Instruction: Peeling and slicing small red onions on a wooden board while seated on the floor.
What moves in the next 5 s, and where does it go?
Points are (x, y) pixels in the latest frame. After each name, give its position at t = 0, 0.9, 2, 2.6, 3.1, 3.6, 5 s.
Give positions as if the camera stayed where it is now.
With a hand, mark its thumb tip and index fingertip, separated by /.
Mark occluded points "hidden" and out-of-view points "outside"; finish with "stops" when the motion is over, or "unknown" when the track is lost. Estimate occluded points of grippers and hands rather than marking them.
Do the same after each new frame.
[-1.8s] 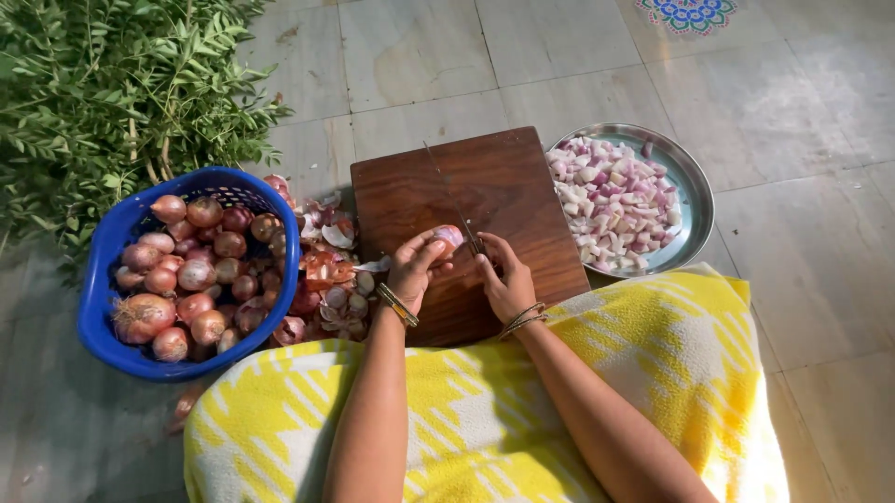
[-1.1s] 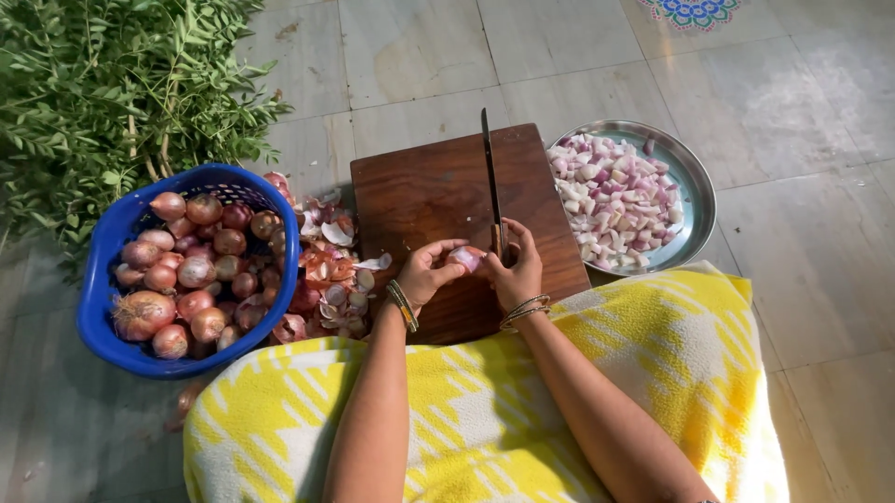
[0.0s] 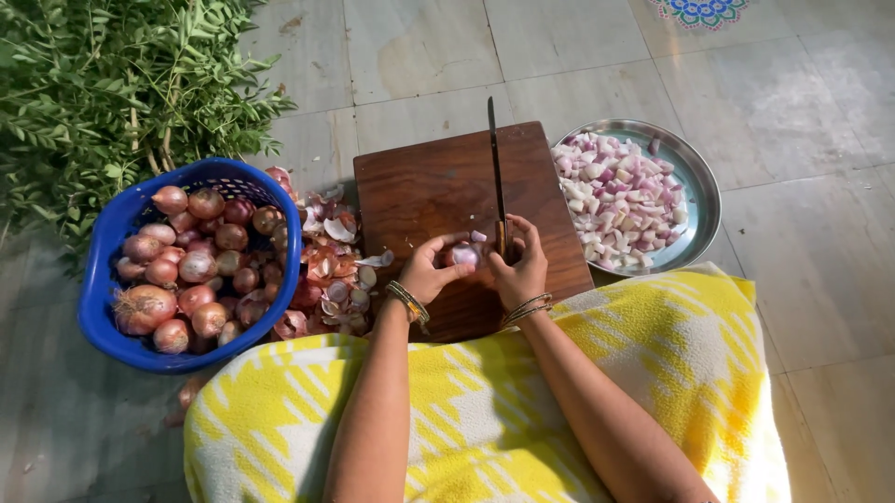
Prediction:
kitchen knife with wooden handle: (498, 189) (478, 200) (452, 206) (440, 223) (477, 195) (497, 188) (493, 194)
small red onion: (463, 257) (419, 234) (394, 217) (414, 223) (451, 240) (463, 253) (462, 257)
left hand: (472, 268)/(471, 238) (426, 233)/(422, 219) (383, 216)/(387, 211) (421, 225)/(410, 208) (460, 253)/(450, 224) (467, 264)/(462, 237) (457, 264)/(463, 236)
right hand: (491, 251)/(510, 217) (475, 255)/(492, 222) (448, 274)/(469, 231) (464, 260)/(468, 237) (476, 257)/(490, 220) (491, 250)/(509, 216) (490, 246)/(508, 215)

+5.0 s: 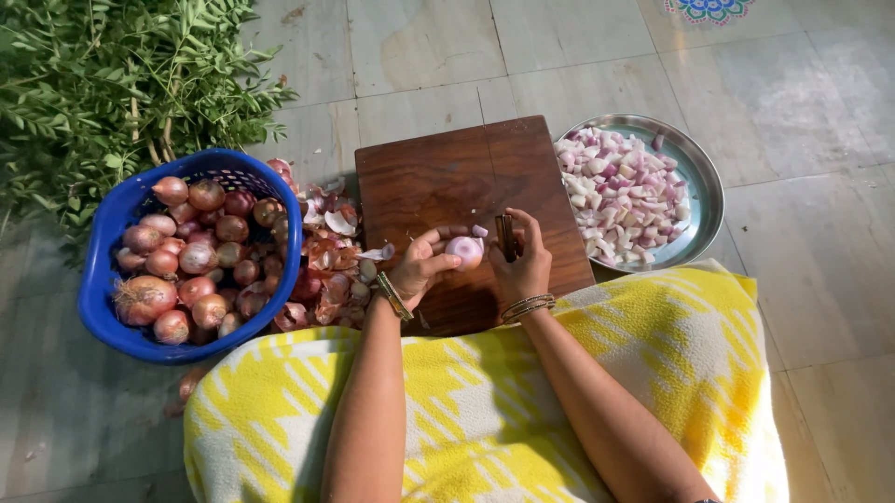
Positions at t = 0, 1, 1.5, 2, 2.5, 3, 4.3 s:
kitchen knife with wooden handle: (496, 189) (501, 185) (505, 199) (505, 198) (434, 216) (458, 227) (481, 188)
small red onion: (464, 253) (461, 252) (451, 241) (427, 222) (416, 216) (422, 219) (457, 247)
left hand: (459, 260)/(465, 231) (459, 266)/(466, 238) (449, 255)/(449, 225) (430, 228)/(416, 208) (422, 221)/(407, 203) (425, 228)/(411, 199) (439, 232)/(460, 244)
right hand: (493, 242)/(511, 211) (495, 245)/(513, 213) (491, 246)/(511, 219) (488, 241)/(507, 214) (463, 256)/(465, 231) (475, 252)/(475, 231) (474, 255)/(493, 220)

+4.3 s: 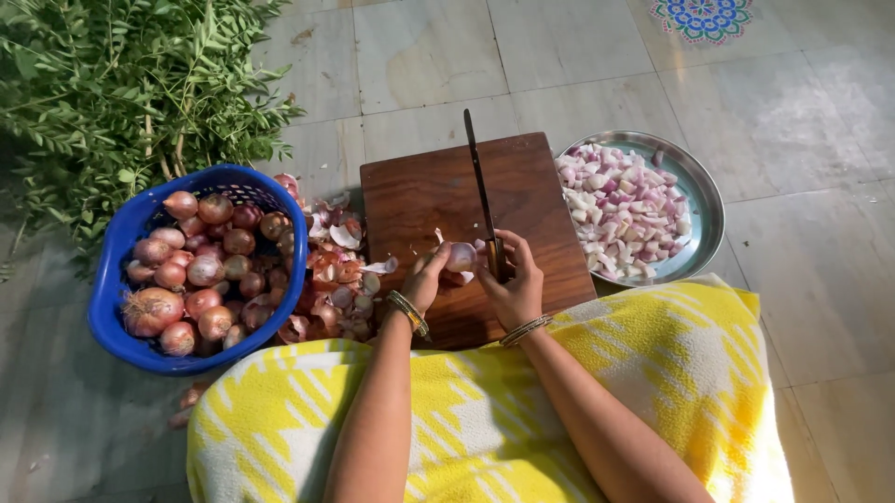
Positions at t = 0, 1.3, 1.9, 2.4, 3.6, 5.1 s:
kitchen knife with wooden handle: (484, 200) (431, 241) (474, 229) (463, 232) stops
small red onion: (460, 257) (339, 217) (460, 235) (464, 232) (462, 230) (447, 228)
left hand: (442, 242)/(463, 254) (325, 227)/(313, 209) (462, 248)/(447, 223) (463, 247)/(449, 224) (466, 242)/(452, 218) (442, 243)/(432, 222)
right hand: (477, 265)/(495, 231) (454, 292)/(459, 263) (492, 283)/(501, 241) (493, 310)/(488, 258) (479, 295)/(477, 249) (469, 291)/(481, 239)

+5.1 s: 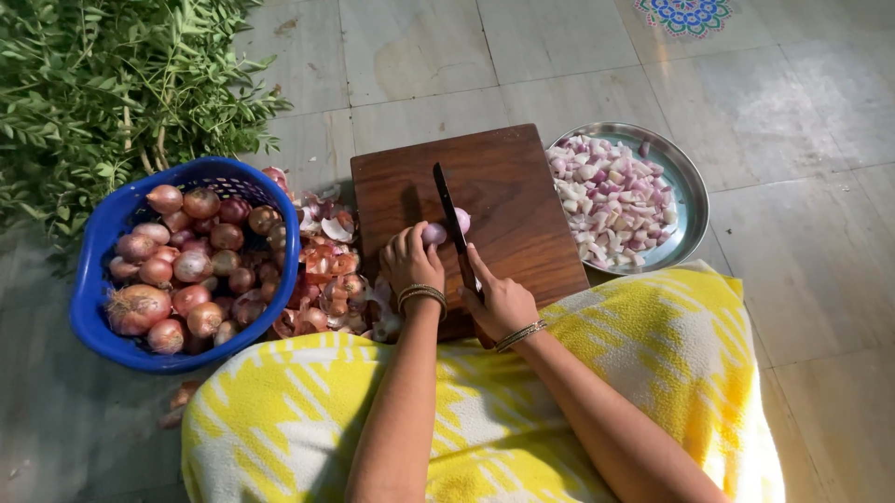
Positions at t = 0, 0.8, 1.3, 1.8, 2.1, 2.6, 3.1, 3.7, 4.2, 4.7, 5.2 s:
kitchen knife with wooden handle: (456, 235) (445, 236) (442, 237) (430, 233) (448, 240) (450, 237) (432, 238) (436, 247) (481, 236) (455, 246) (449, 246)
left hand: (434, 246)/(424, 225) (431, 249)/(425, 235) (428, 247)/(420, 238) (426, 248)/(423, 239) (425, 249)/(419, 237) (429, 249)/(425, 242) (425, 258)/(425, 247) (424, 258)/(421, 241) (445, 256)/(441, 236) (440, 260)/(420, 242) (434, 257)/(423, 233)
right hand: (463, 292)/(473, 241) (462, 304)/(459, 255) (458, 297)/(458, 248) (449, 294)/(442, 250) (460, 298)/(465, 249) (460, 293)/(467, 248) (454, 303)/(451, 256) (455, 313)/(456, 266) (484, 291)/(497, 243) (467, 309)/(475, 260) (463, 312)/(468, 262)

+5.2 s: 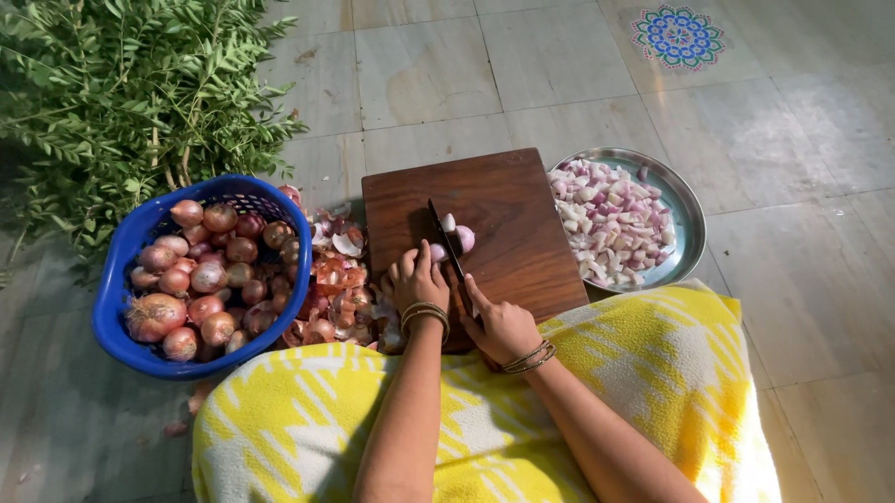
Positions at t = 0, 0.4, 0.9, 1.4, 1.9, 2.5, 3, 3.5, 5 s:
kitchen knife with wooden handle: (452, 256) (447, 256) (444, 258) (430, 247) (468, 247) (473, 250) (455, 260) (441, 252) (434, 261)
small red onion: (439, 251) (438, 254) (437, 254) (439, 252) (448, 239) (440, 248) (440, 253) (445, 250) (455, 227)
left hand: (437, 267)/(426, 243) (435, 264)/(428, 249) (434, 275)/(430, 253) (432, 264)/(427, 246) (445, 251)/(436, 227) (437, 251)/(439, 229) (439, 254)/(438, 244) (438, 256)/(436, 252) (476, 238)/(470, 218)
right hand: (465, 321)/(470, 272) (470, 321)/(468, 271) (465, 323)/(462, 277) (455, 302)/(444, 261) (477, 316)/(483, 264) (479, 309)/(489, 259) (471, 320)/(471, 272) (457, 307)/(454, 263) (457, 320)/(458, 293)

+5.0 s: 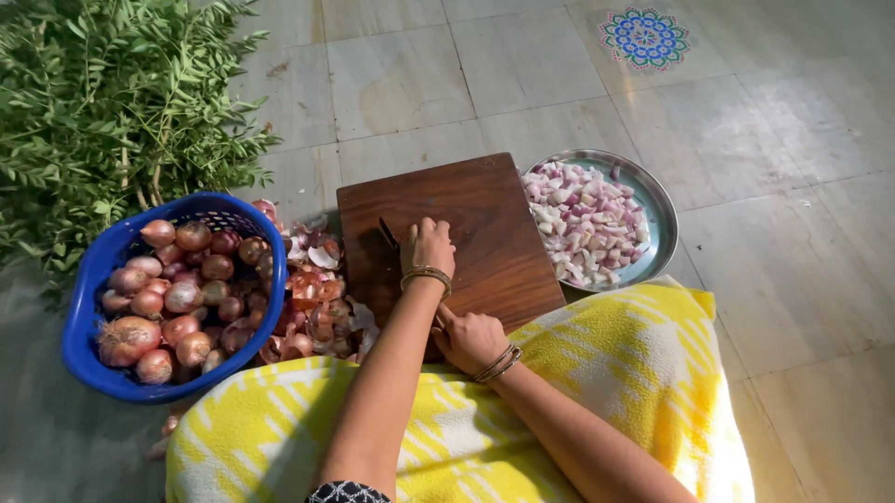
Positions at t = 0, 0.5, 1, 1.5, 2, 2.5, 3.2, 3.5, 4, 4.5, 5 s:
kitchen knife with wooden handle: (410, 272) (454, 255) (428, 267) (421, 264) (422, 265) (418, 268) (412, 267) (408, 266) (448, 258) (436, 266) (420, 265)
small red onion: (431, 238) (410, 270) (411, 264) (412, 266) (413, 268) (416, 272) (416, 271) (415, 269) (420, 268) stops
left hand: (453, 247)/(445, 228) (427, 274)/(405, 258) (412, 275)/(404, 258) (413, 273)/(407, 255) (409, 276)/(404, 260) (407, 278)/(403, 272) (404, 278)/(399, 273) (403, 277)/(400, 272) (436, 267)/(403, 269) (425, 274)/(412, 257) (418, 275)/(414, 259)
right hand: (435, 331)/(436, 303) (455, 306)/(467, 263) (444, 324)/(446, 276) (434, 323)/(433, 280) (438, 327)/(436, 282) (441, 336)/(437, 290) (432, 329)/(430, 285) (427, 326)/(422, 282) (460, 322)/(464, 273) (456, 329)/(456, 282) (442, 319)/(437, 276)

